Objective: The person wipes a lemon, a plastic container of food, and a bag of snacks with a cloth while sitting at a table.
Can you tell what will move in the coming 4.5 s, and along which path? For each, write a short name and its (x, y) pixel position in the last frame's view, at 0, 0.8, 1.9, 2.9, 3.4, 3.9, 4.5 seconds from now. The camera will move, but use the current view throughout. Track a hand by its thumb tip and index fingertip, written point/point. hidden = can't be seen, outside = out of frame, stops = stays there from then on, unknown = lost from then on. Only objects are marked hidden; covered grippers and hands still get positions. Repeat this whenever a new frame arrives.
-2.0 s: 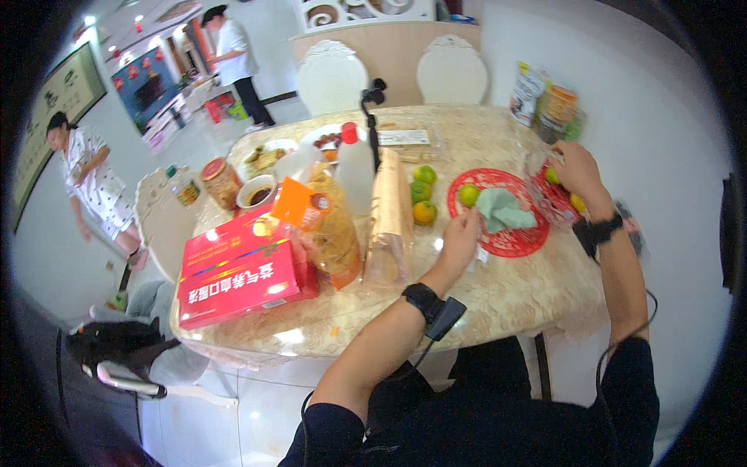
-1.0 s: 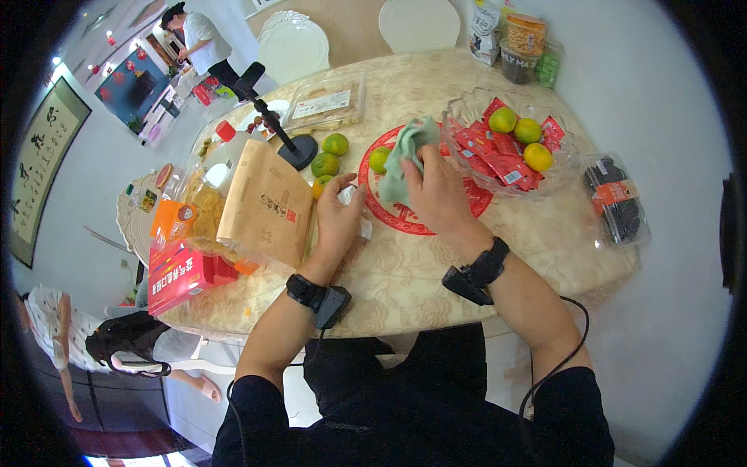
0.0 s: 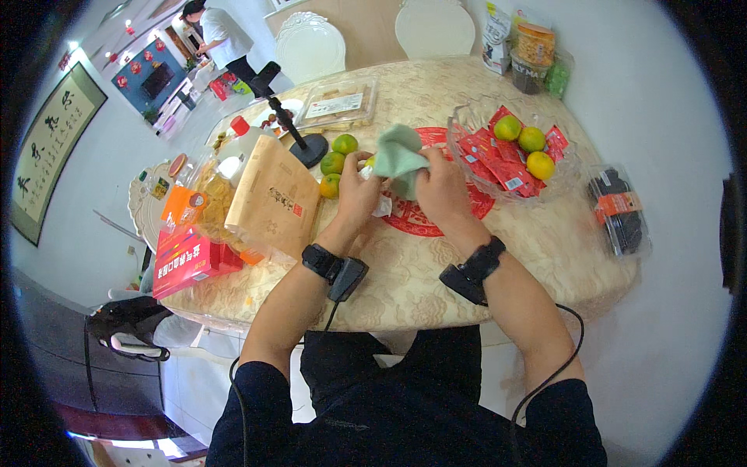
light green cloth: (399, 158) (383, 176) (404, 173) (403, 161) (398, 184) (376, 199) (376, 199)
crumpled white tissue: (382, 205) (410, 231) (409, 251) (396, 244) (384, 221) (380, 191) (403, 198)
yellow-green citrus fruit: (370, 166) hidden (405, 186) (397, 191) (372, 167) (458, 139) (510, 143)
left hand: (384, 166)/(375, 158) (397, 176)/(425, 179) (406, 194)/(419, 197) (400, 196)/(406, 190) (386, 180)/(366, 160) (399, 187)/(386, 178) (411, 194)/(407, 191)
right hand: (422, 171)/(421, 156) (399, 193)/(400, 169) (420, 168)/(421, 180) (405, 163)/(410, 162) (406, 172)/(422, 147) (444, 149)/(464, 125) (387, 169)/(392, 155)

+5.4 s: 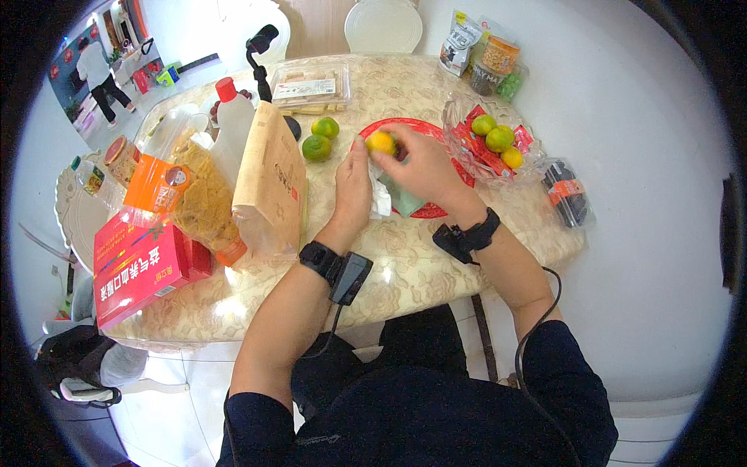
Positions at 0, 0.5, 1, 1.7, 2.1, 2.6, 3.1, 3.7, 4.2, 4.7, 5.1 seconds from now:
light green cloth: (403, 197) (397, 155) (403, 163) (408, 157) (407, 164) (403, 170) (404, 175) (407, 170) (408, 166) (401, 182) (403, 196)
crumpled white tissue: (381, 197) (363, 196) (380, 219) (382, 225) (398, 229) (392, 234) (377, 237) (379, 233) (396, 232) (393, 208) (388, 182)
orange-green citrus fruit: (382, 145) (357, 151) (368, 155) (385, 162) (382, 162) (378, 162) (373, 162) hidden hidden (374, 145) (404, 160)
left hand: (363, 144)/(382, 151) (338, 144)/(363, 150) (381, 159)/(383, 148) (383, 162)/(412, 178) (387, 161)/(417, 183) (401, 177)/(410, 175) (367, 155)/(409, 171) (379, 162)/(407, 176) (394, 164)/(417, 178) (385, 152)/(373, 142) (406, 179)/(385, 153)
right hand: (379, 157)/(386, 132) (399, 165)/(402, 161) (394, 159)/(386, 136) (406, 146)/(397, 140) (416, 140)/(396, 153) (400, 160)/(394, 150) (390, 169)/(385, 145) (393, 155)/(386, 151) (405, 146)/(395, 155) (394, 176)/(398, 147) (397, 169)/(401, 140)

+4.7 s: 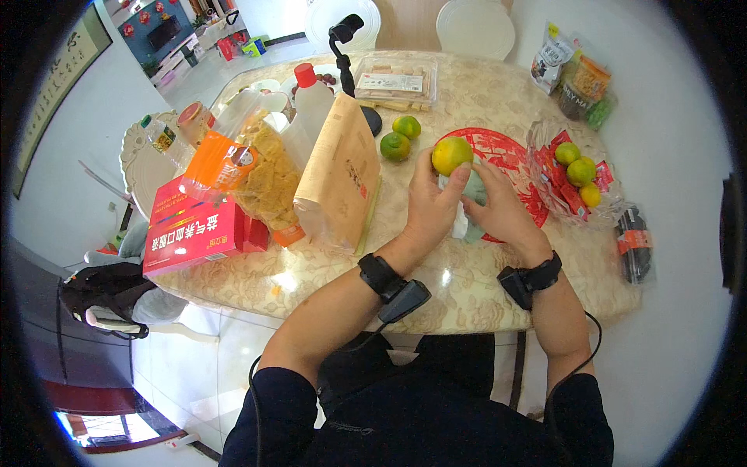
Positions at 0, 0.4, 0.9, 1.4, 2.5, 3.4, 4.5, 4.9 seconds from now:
light green cloth: (473, 198) (471, 215) (471, 215) (471, 215) (471, 215) (465, 168) (476, 180) (472, 186)
crumpled white tissue: (460, 224) (460, 195) (448, 216) (455, 220) (451, 214) (427, 225) (434, 241) (447, 248)
orange-green citrus fruit: (452, 155) (480, 176) (586, 195) (590, 207) stops
large green citrus fruit: (394, 146) (394, 146) (394, 146) (394, 146) (460, 165) hidden hidden hidden
left hand: (462, 165)/(451, 151) (479, 195)/(461, 164) (458, 169)/(451, 170) (464, 173)/(456, 170) (436, 149)/(463, 165) (414, 164)/(437, 169) (438, 190)/(455, 204) (455, 181)/(477, 203)
right hand: (467, 189)/(476, 160) (471, 184)/(480, 154) (589, 180)/(595, 165) (432, 150)/(425, 135) (455, 169)/(468, 160) (462, 175)/(467, 142) (460, 179)/(458, 165) (467, 178)/(468, 172)

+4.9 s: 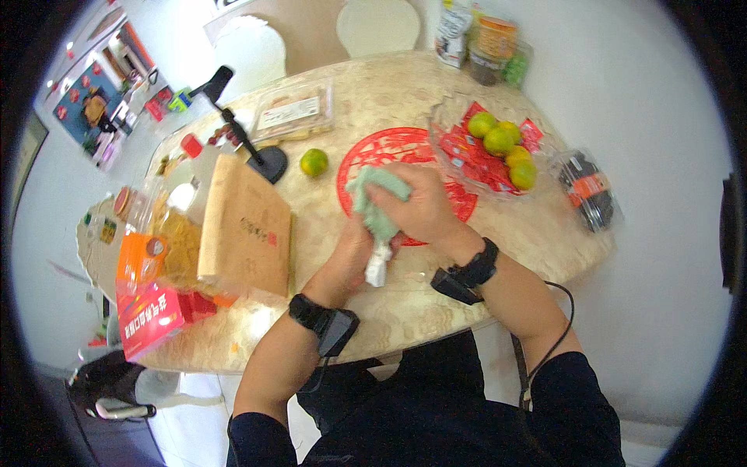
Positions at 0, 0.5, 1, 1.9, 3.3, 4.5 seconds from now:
light green cloth: (376, 200) (385, 181) (365, 188) (369, 192) (384, 202) hidden
crumpled white tissue: (377, 265) (387, 240) (374, 243) (373, 265) (359, 232) (357, 211)
large green citrus fruit: hidden (377, 179) (370, 187) (356, 202) (338, 182) (495, 166)
left hand: (366, 196)/(397, 210) (372, 179)/(404, 191) (351, 187)/(378, 186) (370, 195)/(397, 221) (314, 177)/(360, 182) (311, 172)/(369, 162)
right hand: (372, 192)/(373, 185) (391, 178)/(389, 165) (371, 188)/(365, 172) (369, 191)/(367, 177) (384, 192)/(393, 167) (356, 220)/(337, 190)

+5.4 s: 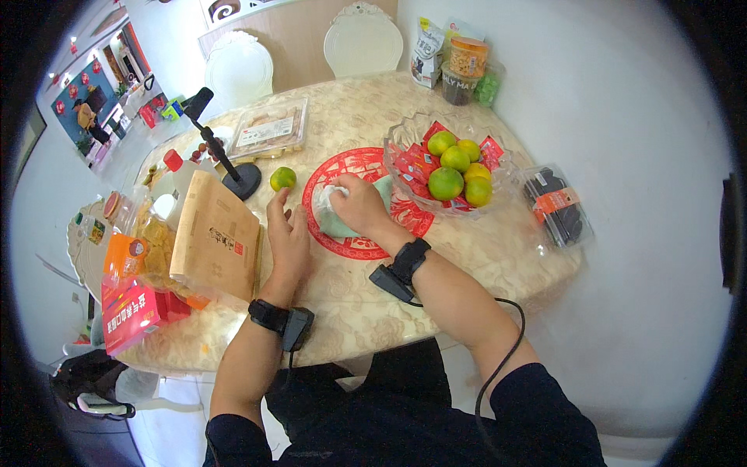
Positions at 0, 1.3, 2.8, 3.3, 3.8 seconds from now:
light green cloth: (350, 212) (342, 213) (298, 184) (279, 180) (289, 168)
crumpled white tissue: (331, 196) (353, 216) (324, 221) (304, 219) (309, 208)
small green citrus fruit: (282, 180) (301, 204) hidden hidden hidden
left hand: (302, 206)/(287, 189) (308, 191)/(303, 194) (299, 198)/(324, 210) (287, 212)/(313, 214) (285, 189)/(296, 183)
right hand: (334, 192)/(333, 187) (343, 212)/(363, 206) (308, 207)/(306, 191) (297, 208)/(298, 195) (308, 196)/(308, 175)

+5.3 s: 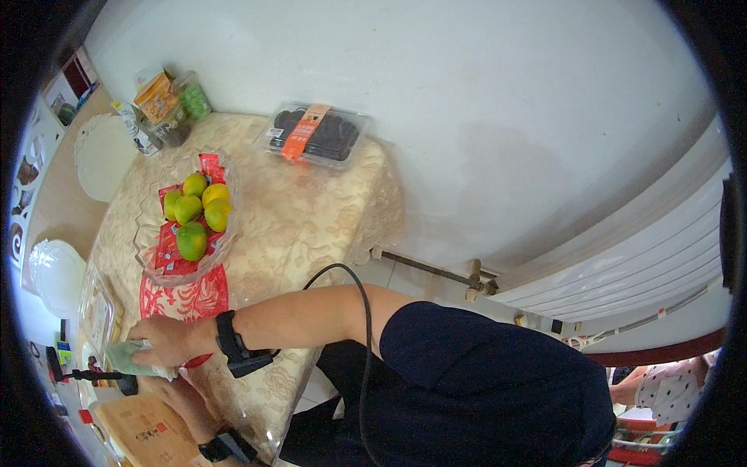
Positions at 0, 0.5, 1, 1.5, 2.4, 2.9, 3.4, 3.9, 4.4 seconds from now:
light green cloth: (131, 356) (130, 339) (132, 343) (134, 356) (155, 317) (164, 338) stops
crumpled white tissue: (161, 370) (164, 360) (167, 359) (171, 369) (181, 318) (165, 321) (181, 316) (196, 312) (197, 319)
small green citrus fruit: hidden (147, 365) hidden hidden (172, 361) stops
left hand: (151, 363)/(140, 353) (138, 362)/(140, 344) (148, 357)/(144, 339) (142, 368)/(149, 347) (148, 358)/(150, 356) (147, 352)/(147, 346) (182, 376)/(166, 366) unknown
right hand: (142, 358)/(139, 349) (137, 342)/(144, 343) (138, 344)/(132, 335) (146, 358)/(143, 349) (156, 313)/(153, 290) (145, 300)/(135, 298) (158, 313)/(170, 309) (165, 308)/(177, 308) (169, 312)/(180, 314)

